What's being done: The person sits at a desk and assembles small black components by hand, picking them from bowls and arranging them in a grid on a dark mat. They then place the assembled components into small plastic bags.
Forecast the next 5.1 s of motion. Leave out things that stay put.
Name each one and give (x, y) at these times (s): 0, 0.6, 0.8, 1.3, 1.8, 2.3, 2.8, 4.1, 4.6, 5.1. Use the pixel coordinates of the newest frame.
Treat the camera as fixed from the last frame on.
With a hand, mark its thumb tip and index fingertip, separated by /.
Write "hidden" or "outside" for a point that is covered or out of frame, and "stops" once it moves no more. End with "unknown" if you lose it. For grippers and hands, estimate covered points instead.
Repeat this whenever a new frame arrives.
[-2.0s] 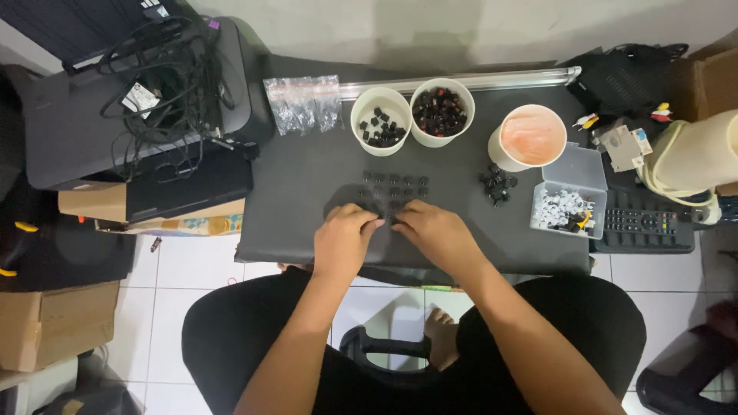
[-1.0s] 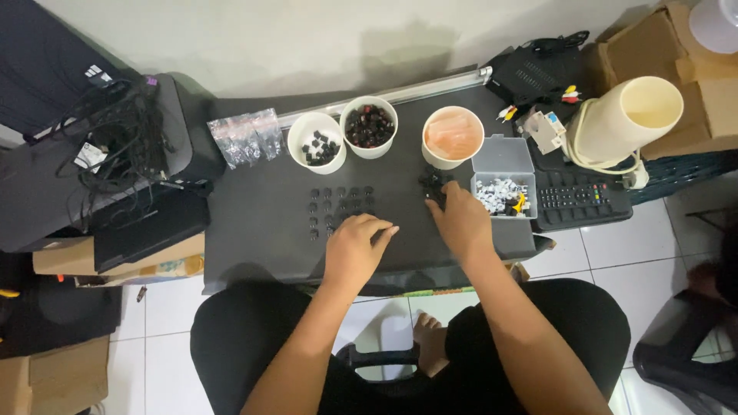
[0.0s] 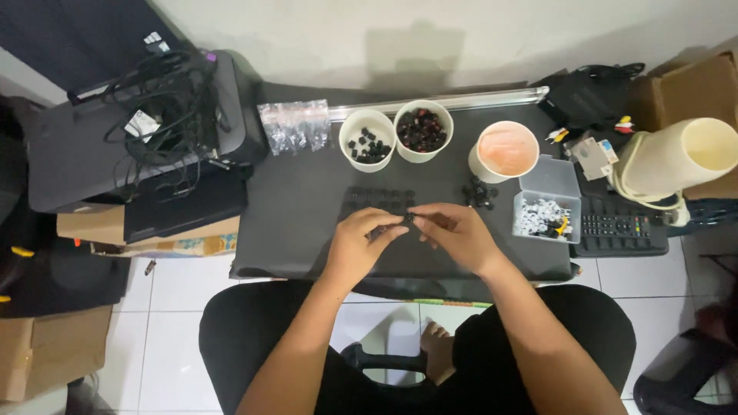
small black keyboard switch: (408, 218) (400, 216) (400, 217) (399, 212) (395, 216) (398, 218) (394, 226) hidden hidden hidden
small black keyboard switch: hidden hidden hidden hidden hidden hidden hidden hidden (475, 202) (433, 215)
left hand: (401, 227)/(401, 219) (397, 220)/(395, 216) (400, 219)/(396, 216) (398, 220)/(391, 210) (399, 227)/(389, 211) (398, 224)/(386, 212) (376, 220)/(374, 218) (425, 227)/(423, 229) (446, 231)/(444, 230) (428, 218)/(428, 216)
right hand: (421, 223)/(415, 214) (409, 220)/(399, 216) (408, 220)/(400, 215) (408, 225)/(402, 213) (403, 229)/(399, 216) (406, 225)/(403, 218) (398, 232)/(399, 229) (461, 212)/(462, 207) (480, 209)/(480, 205) (440, 219)/(439, 213)

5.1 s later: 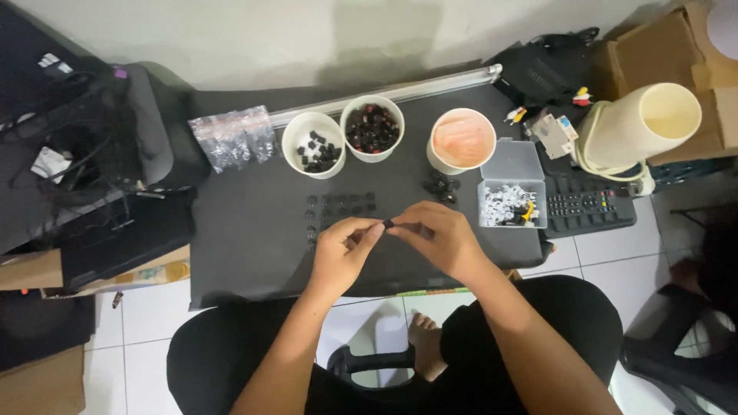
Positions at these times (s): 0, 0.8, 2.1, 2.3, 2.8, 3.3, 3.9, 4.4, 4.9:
small black keyboard switch: (387, 224) (347, 228) (357, 230) (358, 232) (357, 229) (373, 238) stops
left hand: (383, 227)/(384, 223) (348, 236)/(342, 224) (351, 235)/(349, 216) (354, 240)/(347, 213) (355, 237)/(343, 212) (349, 244)/(346, 238) (356, 242)/(353, 241) (371, 263)/(368, 269) (370, 256)/(367, 263)
right hand: (395, 227)/(393, 220) (349, 244)/(343, 232) (363, 238)/(355, 227) (362, 239)/(357, 232) (359, 243)/(353, 229) (376, 240)/(373, 232) (372, 241)/(374, 230) (386, 211)/(389, 210) (390, 211)/(392, 208)

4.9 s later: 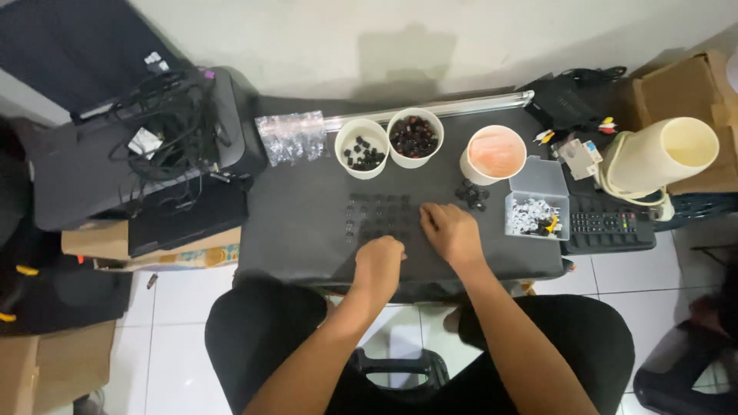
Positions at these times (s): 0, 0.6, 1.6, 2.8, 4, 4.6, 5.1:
small black keyboard switch: hidden hidden (456, 204) (385, 225) (368, 235) (349, 252) (348, 251)
left hand: (399, 255)/(395, 263) (410, 252)/(402, 259) (441, 246)/(435, 245) (376, 229)/(376, 225) (364, 236)/(344, 214) (342, 252)/(328, 228) (340, 253)/(327, 228)
right hand: (425, 213)/(427, 210) (444, 218)/(447, 215) (455, 209)/(457, 204) (391, 236)/(394, 219) (377, 240)/(369, 231) (356, 256)/(355, 254) (355, 257)/(355, 251)

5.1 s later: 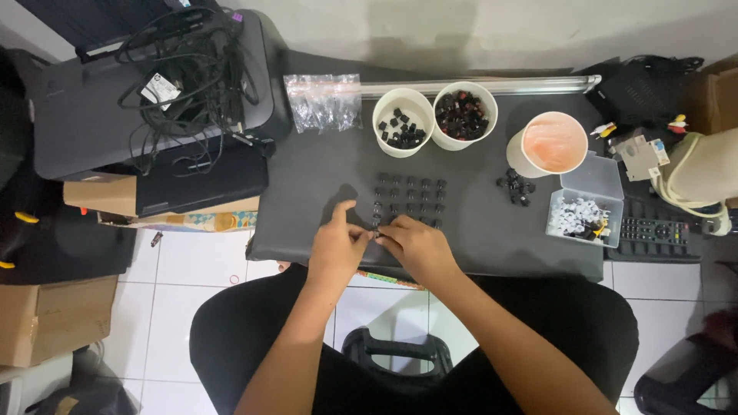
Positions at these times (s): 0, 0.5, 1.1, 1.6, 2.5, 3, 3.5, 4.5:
small black keyboard switch: hidden hidden (504, 185) (488, 195) (399, 226) (399, 231) (396, 235) hidden
left hand: (367, 235)/(355, 207) (425, 221)/(421, 210) (485, 237)/(487, 232) (480, 225)/(479, 217) (398, 223)/(393, 223) (398, 230)/(392, 230) (377, 223)/(377, 218) (444, 224)/(439, 222)
right hand: (383, 241)/(382, 234) (432, 232)/(427, 227) (507, 192)/(508, 184) (493, 195)/(490, 194) (401, 233)/(395, 219) (404, 237)/(401, 229) (401, 239)/(400, 236) (451, 230)/(452, 227)

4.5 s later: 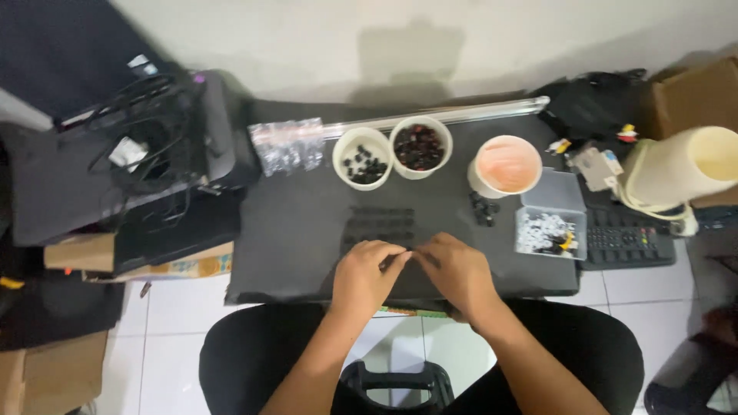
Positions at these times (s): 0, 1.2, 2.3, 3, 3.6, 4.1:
small black keyboard switch: hidden (478, 241) (374, 261) (377, 262) (377, 270) (380, 267)
left hand: (406, 255)/(403, 253) (460, 257)/(458, 251) (369, 268)/(373, 261) (373, 261)/(360, 242) (363, 277)/(360, 266) (362, 273)/(360, 271)
right hand: (418, 258)/(419, 255) (477, 248)/(469, 237) (380, 270)/(373, 254) (381, 274)/(376, 261) (385, 275)/(384, 273) (391, 272)/(390, 269)

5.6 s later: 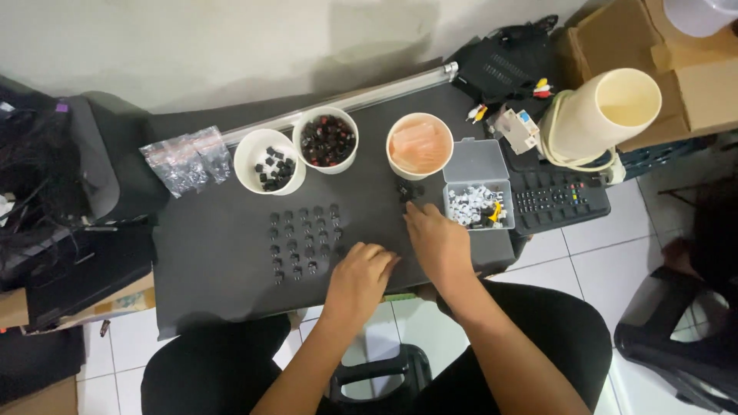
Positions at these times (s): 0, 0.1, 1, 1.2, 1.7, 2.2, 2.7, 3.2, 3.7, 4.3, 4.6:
small black keyboard switch: (407, 207) (408, 214) (337, 254) (310, 260) (283, 268) (294, 266) (305, 263) (313, 268) (320, 263) (325, 264) (328, 265)
left hand: (395, 261)/(392, 261) (396, 263)/(394, 263) (326, 267)/(321, 259) (309, 273)/(306, 264) (287, 271)/(287, 266) (295, 270)/(301, 269) (304, 266)/(308, 263) (296, 269)/(298, 266) (300, 265)/(303, 264) (387, 257)/(383, 259) (393, 257)/(390, 257)
right hand: (411, 220)/(411, 212) (410, 221)/(414, 219) (348, 246)/(347, 247) (331, 243)/(321, 253) (294, 270)/(277, 261) (302, 270)/(296, 264) (313, 269)/(310, 263) (322, 269)/(328, 269) (330, 266)/(333, 262) (417, 219)/(413, 210) (407, 225)/(408, 218)

